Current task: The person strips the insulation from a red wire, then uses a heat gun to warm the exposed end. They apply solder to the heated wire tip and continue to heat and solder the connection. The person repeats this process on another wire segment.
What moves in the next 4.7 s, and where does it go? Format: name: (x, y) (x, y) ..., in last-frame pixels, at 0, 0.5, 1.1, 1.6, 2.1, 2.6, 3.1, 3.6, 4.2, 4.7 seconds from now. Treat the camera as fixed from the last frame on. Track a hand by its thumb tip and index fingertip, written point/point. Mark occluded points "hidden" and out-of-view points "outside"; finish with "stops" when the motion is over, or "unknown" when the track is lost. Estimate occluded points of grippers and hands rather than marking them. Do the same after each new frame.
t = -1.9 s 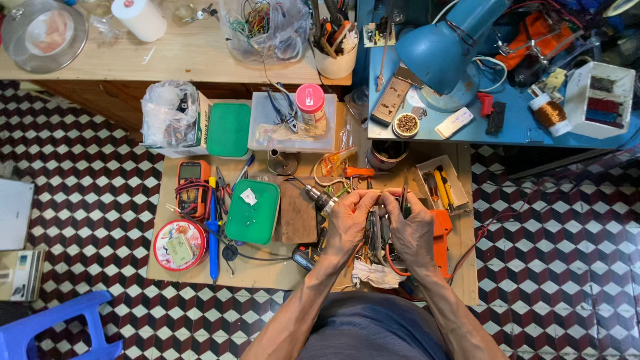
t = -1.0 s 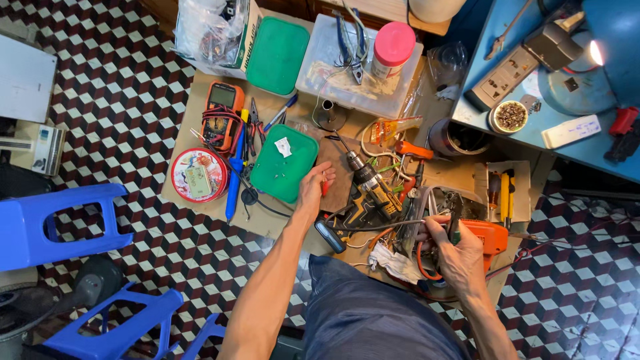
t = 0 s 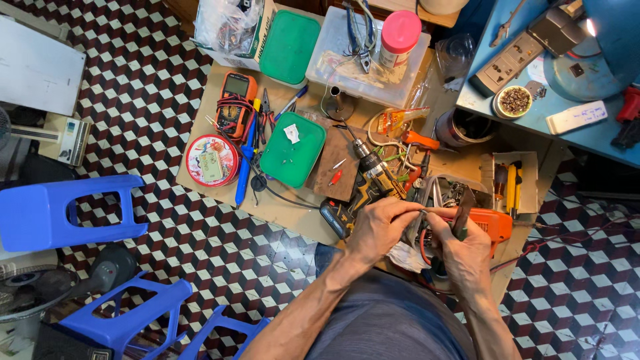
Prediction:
green-handled utility knife: (462, 218) (450, 225) (447, 221) (439, 234) (426, 261) (475, 224) (465, 229) (463, 228) (449, 249) (441, 262)
black cable with red and white wires: (422, 210) (417, 207) (415, 212) (420, 220) (375, 202) (429, 216) (430, 212) (431, 212) (425, 206) (426, 212)
left hand: (416, 215)/(419, 205) (411, 209)/(418, 199) (408, 210)/(408, 208) (418, 213)/(411, 210) (379, 186)/(380, 187) (419, 219)/(425, 216) (419, 215)/(425, 218) (422, 220)/(423, 214) (416, 212)/(418, 211) (419, 212)/(422, 212)
right hand: (433, 218)/(427, 214) (431, 214)/(420, 214) (424, 219)/(416, 216) (425, 225)/(427, 227) (413, 244)/(411, 243) (452, 211)/(446, 219) (444, 215)/(439, 213) (444, 213)/(439, 215) (453, 228)/(448, 204) (432, 232)/(432, 207)

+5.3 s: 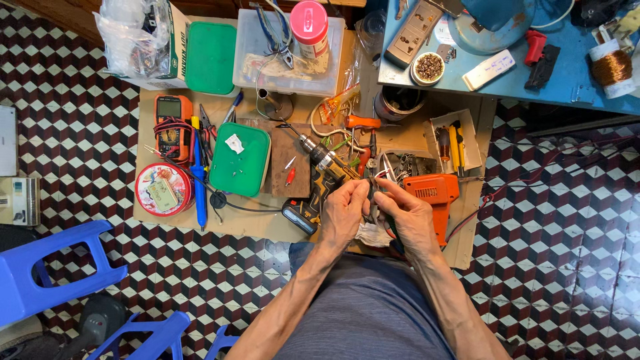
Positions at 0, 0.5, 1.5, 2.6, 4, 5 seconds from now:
green-handled utility knife: (392, 230) (440, 217) (397, 193) (391, 190) (395, 229) (407, 223)
right hand: (379, 199)/(377, 181) (447, 181)/(452, 157) (377, 188)/(374, 180) (369, 198)/(360, 196) (397, 179)/(396, 194) (422, 163)/(399, 182)

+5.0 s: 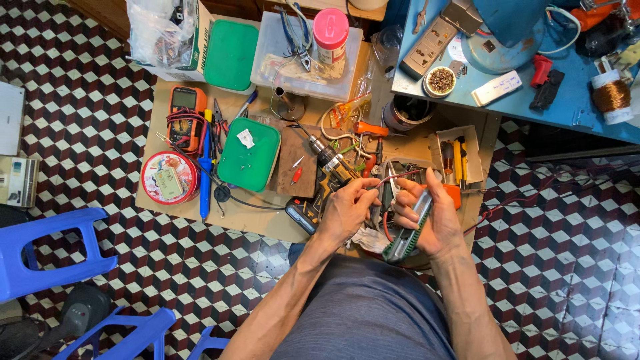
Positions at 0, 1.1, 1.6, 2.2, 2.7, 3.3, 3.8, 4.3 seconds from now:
green-handled utility knife: (411, 226) (379, 191) (374, 196) (420, 191) (386, 198) stops
black cable with red and white wires: (381, 182) (370, 181) (366, 171) (323, 165) (230, 166) (234, 180) (241, 177) (236, 167)
left hand: (375, 191)/(378, 183) (359, 181)/(366, 187) (361, 178)/(369, 190) (319, 164)/(335, 162) (225, 166)/(233, 170) (227, 183)/(238, 185) (236, 180)/(245, 186) (229, 172)/(242, 174)
right hand: (428, 171)/(405, 187) (379, 206)/(380, 178) (372, 187)/(373, 168) (416, 167)/(411, 172) (325, 170)/(329, 167) (298, 178)/(313, 182) (299, 170)/(309, 174) (289, 126)/(294, 126)

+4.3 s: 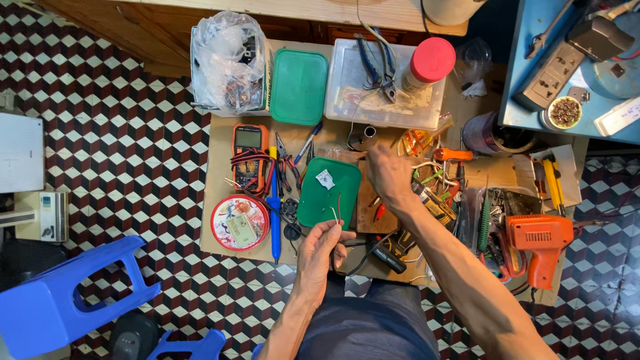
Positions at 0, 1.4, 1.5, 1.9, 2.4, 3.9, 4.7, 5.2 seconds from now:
black cable with red and white wires: (338, 220) (339, 215) (342, 213) (361, 204) (520, 230) (539, 235) (529, 231) (528, 230)
small black plug sleeve: hidden (370, 159) (370, 158) (407, 137) outside (573, 221) (567, 222) (566, 222)
left hand: (335, 228)/(342, 225) (337, 219)/(342, 219) (338, 218)/(343, 219) (359, 208)/(360, 210) (518, 239)/(501, 232) (535, 242)/(519, 240) (526, 238)/(511, 237) (523, 238)/(509, 236)
right hand: (370, 159)/(374, 158) (384, 158)/(377, 153) (385, 158)/(376, 153) (403, 147)/(406, 139) outside (597, 215)/(577, 210) (592, 217)/(572, 210) (590, 218)/(571, 209)

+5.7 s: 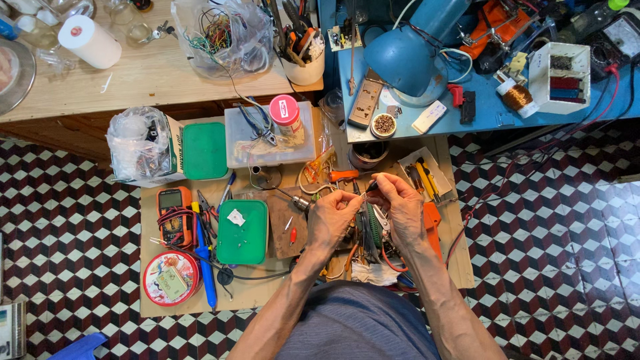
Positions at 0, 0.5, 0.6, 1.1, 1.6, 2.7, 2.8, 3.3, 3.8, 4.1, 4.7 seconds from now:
black cable with red and white wires: (363, 195) (352, 199) (351, 198) (331, 213) (233, 242) (309, 204) (325, 193) (371, 137) (370, 135) (360, 134) (353, 136)
small silver plug pin: (289, 223) (289, 223) (289, 223) (289, 223) (289, 223) (336, 174) (354, 166) (392, 139) (384, 138) (375, 139) (373, 141)
small black plug sleeve: (371, 186) (361, 192) (356, 194) (334, 206) (234, 245) (287, 202) (305, 190) (360, 144) (363, 141) (351, 140) (345, 141)
left hand: (360, 198)/(356, 202) (355, 203)/(354, 189) (353, 203)/(352, 191) (328, 213)/(327, 207) (228, 243)/(235, 239) (302, 192)/(305, 191) (323, 181)/(326, 181) (385, 137)/(382, 137) (382, 133)/(382, 139) (370, 135)/(371, 139) (364, 139)/(366, 138)
right hand: (383, 181)/(376, 176) (362, 198)/(363, 178) (365, 195)/(360, 182) (341, 203)/(338, 201) (298, 220)/(298, 221) (352, 177)/(348, 171) (370, 171)/(366, 165) (408, 147)/(406, 144) (390, 148)/(385, 146) (388, 138)/(383, 138) (381, 137)/(377, 138)

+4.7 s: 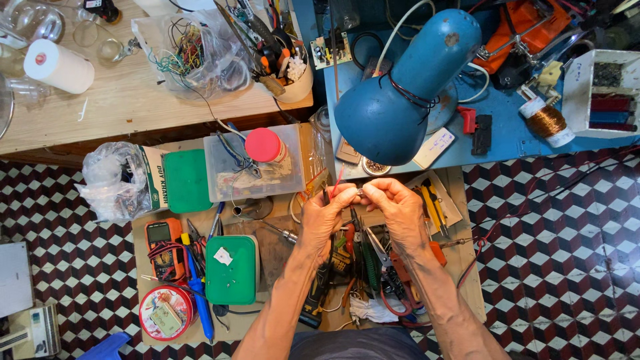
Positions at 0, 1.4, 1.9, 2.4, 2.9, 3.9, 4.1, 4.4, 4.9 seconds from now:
black cable with red and white wires: (335, 188) (311, 186) (311, 181) (312, 182) (313, 184) (322, 182) stops
small silver plug pin: (360, 190) (334, 181) (334, 176) (335, 176) (340, 176) stops
small black plug sleeve: (326, 196) (307, 190) (309, 184) (310, 186) (310, 189) (317, 188) stops
orange soldering gun: (435, 256) (431, 271) (436, 211) (425, 200) (428, 199) (432, 199) (429, 198) (430, 202) (428, 212)
left hand: (348, 194)/(351, 189) (324, 179)/(325, 179) (326, 175)/(327, 175) (327, 175)/(327, 176) (330, 179)/(326, 180) (332, 181)/(330, 177) stops
right hand: (369, 189)/(365, 186) (436, 296)/(456, 272) (399, 226)/(402, 221) (391, 214)/(396, 208) (392, 210)/(395, 208) (393, 210)/(397, 207) (392, 209)/(396, 205) (393, 213)/(396, 210) (393, 225)/(393, 226)

